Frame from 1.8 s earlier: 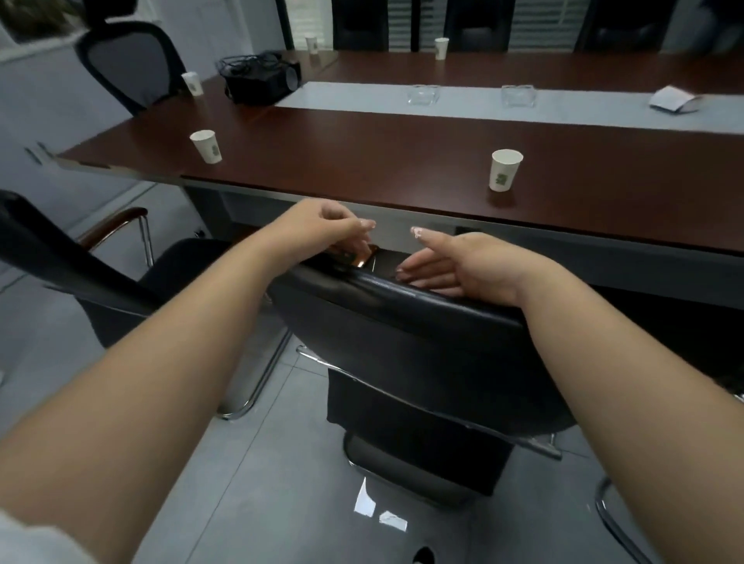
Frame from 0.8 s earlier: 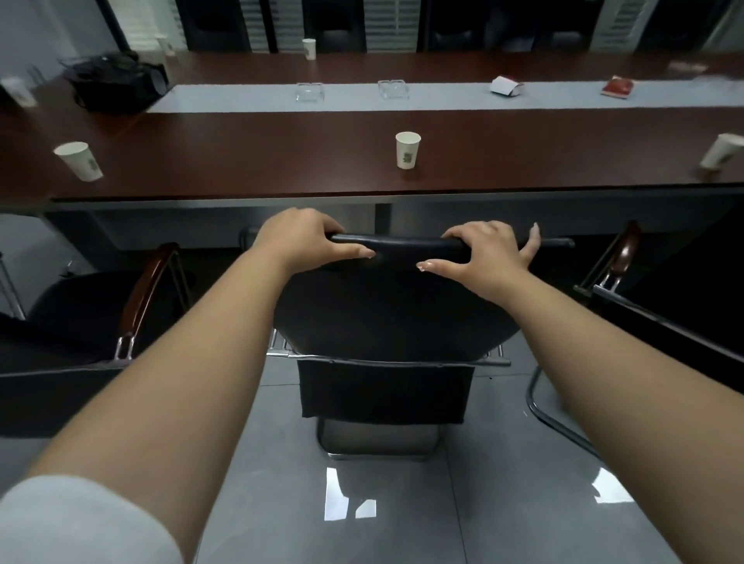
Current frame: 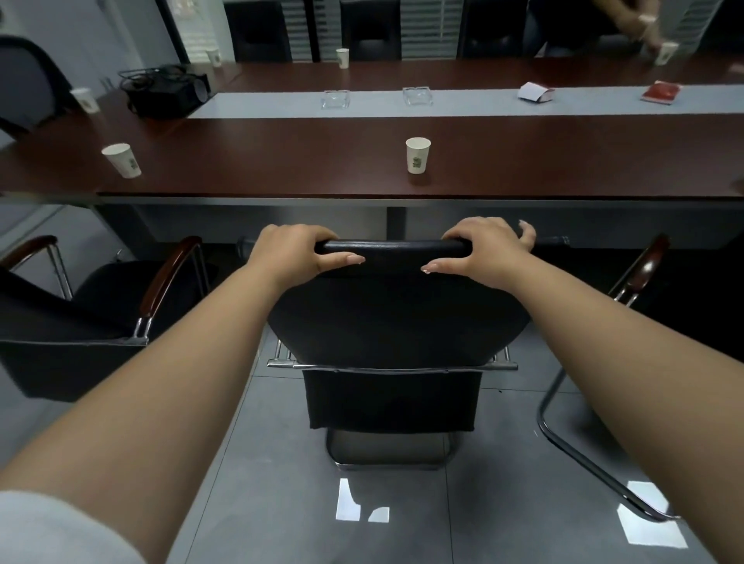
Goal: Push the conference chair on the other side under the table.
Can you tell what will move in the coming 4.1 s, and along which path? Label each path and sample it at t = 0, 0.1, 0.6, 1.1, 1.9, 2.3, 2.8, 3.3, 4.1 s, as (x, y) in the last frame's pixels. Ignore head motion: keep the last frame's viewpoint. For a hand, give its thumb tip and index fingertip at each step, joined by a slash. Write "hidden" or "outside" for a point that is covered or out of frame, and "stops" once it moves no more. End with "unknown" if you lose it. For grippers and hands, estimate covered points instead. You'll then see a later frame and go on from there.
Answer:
black conference chair with wooden armrests: (393, 349) (392, 344) (400, 325) (372, 320) (370, 329) (370, 333) (361, 316) stops
left hand: (363, 252)/(337, 238) (361, 244)/(333, 238) (380, 233)/(349, 215) (334, 228)/(317, 218) (335, 240)/(307, 227) (332, 240)/(316, 219) (348, 217)/(360, 215) (498, 266)/(502, 284) (690, 263)/(698, 282)
right hand: (421, 260)/(438, 242) (422, 253)/(434, 231) (441, 223)/(450, 208) (388, 226)/(404, 209) (392, 233)/(406, 216) (390, 238)/(406, 222) (417, 238)/(427, 219) (532, 271)/(525, 290) (725, 270)/(710, 289)

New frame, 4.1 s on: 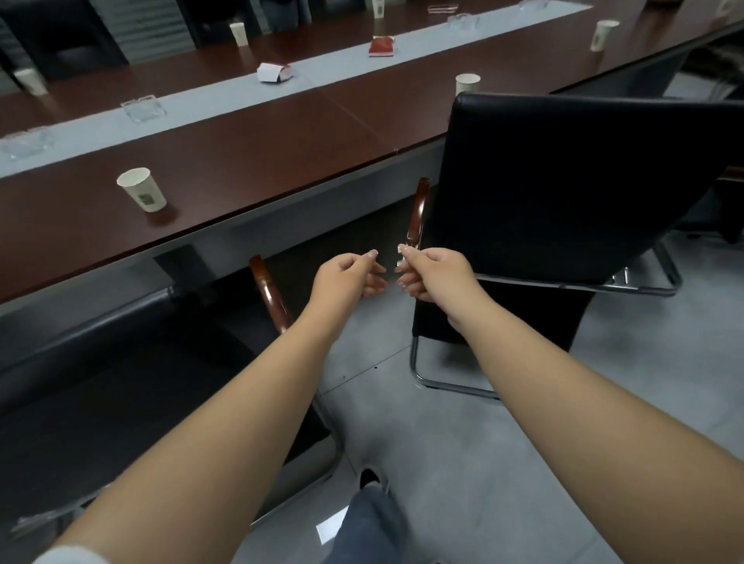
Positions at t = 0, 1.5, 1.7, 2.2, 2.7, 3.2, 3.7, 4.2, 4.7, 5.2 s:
black conference chair with wooden armrests: (552, 250) (552, 250) (552, 250) (495, 264) (498, 266) (511, 264) (493, 277) (484, 291) (471, 298) (495, 285)
left hand: (372, 248)/(384, 266) (378, 156)/(382, 164) (393, 167)/(394, 175) (416, 193)/(412, 205) (424, 201)/(421, 208) (427, 211)/(420, 224) (401, 244)/(398, 254) (387, 274)/(386, 287) (375, 288)/(375, 296) (356, 281)/(360, 282)
right hand: (400, 244)/(396, 268) (396, 164)/(392, 177) (406, 179)/(402, 189) (420, 207)/(423, 223) (416, 222)/(421, 238) (423, 233)/(425, 247) (404, 272)/(411, 289) (395, 303)/(402, 318) (383, 311)/(388, 322) (375, 282)/(375, 291)

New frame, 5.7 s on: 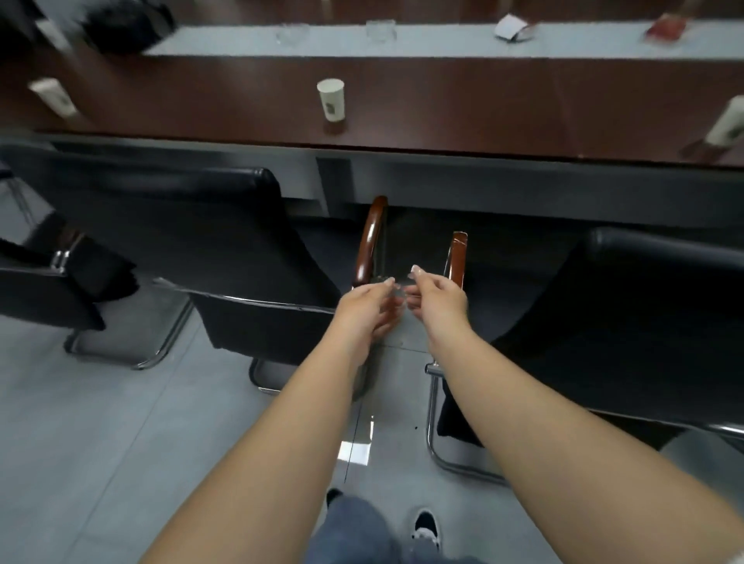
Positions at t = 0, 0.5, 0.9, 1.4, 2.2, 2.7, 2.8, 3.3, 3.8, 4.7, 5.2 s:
black conference chair with wooden armrests: (604, 361) (604, 361) (604, 361) (604, 361) (604, 361) (583, 362) (582, 355) (591, 325) (559, 302) (573, 321) (556, 322)
left hand: (394, 279)/(401, 286) (318, 388)/(334, 395) outside outside outside outside outside outside outside outside outside
right hand: (416, 268)/(409, 274) (362, 378)/(349, 393) (517, 538)/(494, 549) outside outside outside outside outside outside outside outside

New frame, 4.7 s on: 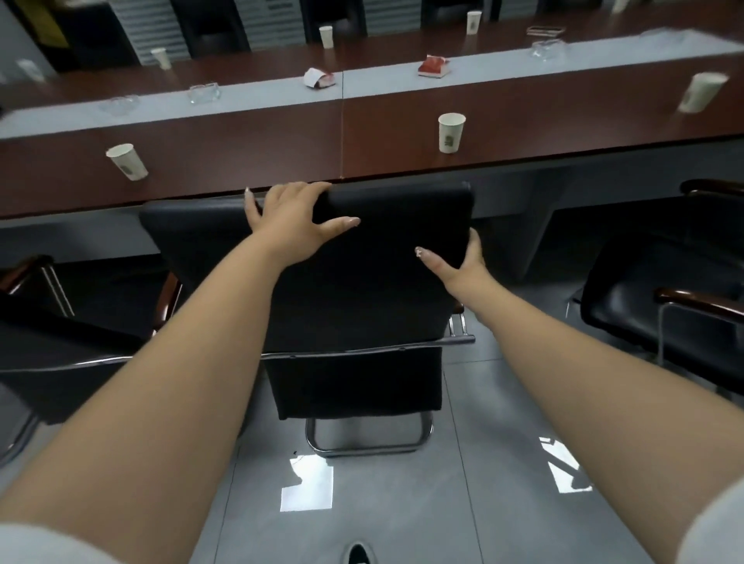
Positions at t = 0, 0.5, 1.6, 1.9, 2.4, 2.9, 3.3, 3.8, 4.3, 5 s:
black conference chair with wooden armrests: (355, 320) (342, 323) (342, 323) (342, 323) (361, 336) (381, 328) (387, 325) (376, 314) stops
left hand: (355, 214)/(327, 179) (510, 242)/(503, 245) (451, 220)/(460, 227) (443, 248)/(439, 261) (448, 276)/(441, 295) (468, 277)/(464, 293) (475, 276)/(466, 289) (491, 242)/(488, 249) (580, 315)/(587, 307) (500, 407)/(507, 377)
right hand: (418, 246)/(468, 223) (532, 247)/(522, 249) (484, 211)/(487, 224) (463, 235)/(468, 245) (438, 264)/(445, 269) (458, 263)/(462, 270) (469, 255)/(474, 266) (495, 218)/(490, 228) (591, 285)/(590, 293) (492, 341)/(502, 365)

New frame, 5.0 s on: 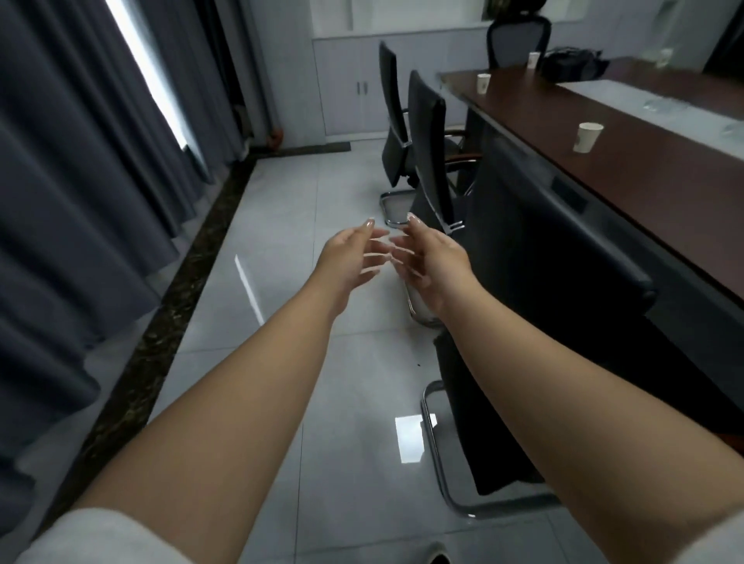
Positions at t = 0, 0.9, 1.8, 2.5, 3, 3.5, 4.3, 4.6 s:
black conference chair with wooden armrests: (535, 331) (535, 331) (522, 343) (541, 367) (541, 371) (545, 363) (542, 372) (562, 361)
left hand: (370, 218)/(390, 232) (501, 93)/(507, 110) (535, 170)/(553, 169) (563, 197)/(580, 180) (548, 189)/(562, 177) (552, 176)/(567, 169) (534, 178)/(559, 154) (538, 146)/(555, 165)
right hand: (406, 218)/(396, 229) (548, 120)/(537, 129) (571, 221)/(612, 244) (616, 248)/(675, 252) (597, 237)/(674, 258) (590, 227)/(661, 243) (580, 235)/(647, 244) (592, 229)/(624, 229)

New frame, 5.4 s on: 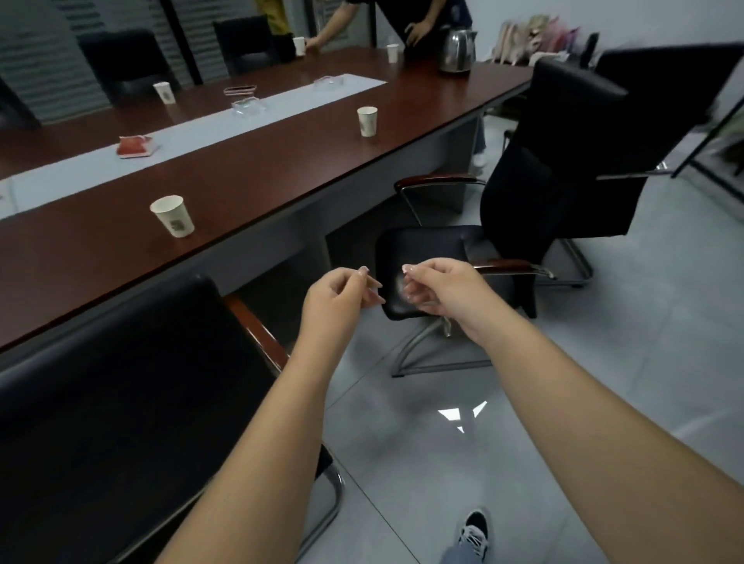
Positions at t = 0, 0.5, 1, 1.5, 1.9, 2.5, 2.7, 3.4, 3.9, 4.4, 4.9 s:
black conference chair with wooden armrests: (494, 233) (494, 233) (494, 233) (494, 233) (494, 233) (464, 239) (459, 240) (406, 245) (383, 248) (395, 244) (414, 247)
left hand: (363, 266)/(382, 286) (455, 228)/(471, 238) (433, 224)/(443, 227) (422, 262)/(427, 259) (435, 273)/(441, 275) (451, 262)/(450, 271) (447, 262)/(447, 272) (345, 254)/(342, 264) (323, 261)/(318, 270) (333, 272)/(338, 280) (365, 308)/(374, 315)
right hand: (402, 265)/(403, 281) (475, 234)/(482, 243) (458, 228)/(461, 231) (440, 245)/(443, 245) (449, 261)/(455, 270) (455, 267)/(478, 278) (450, 267)/(474, 278) (344, 261)/(358, 280) (315, 258)/(331, 292) (338, 266)/(347, 286) (371, 287)/(379, 307)

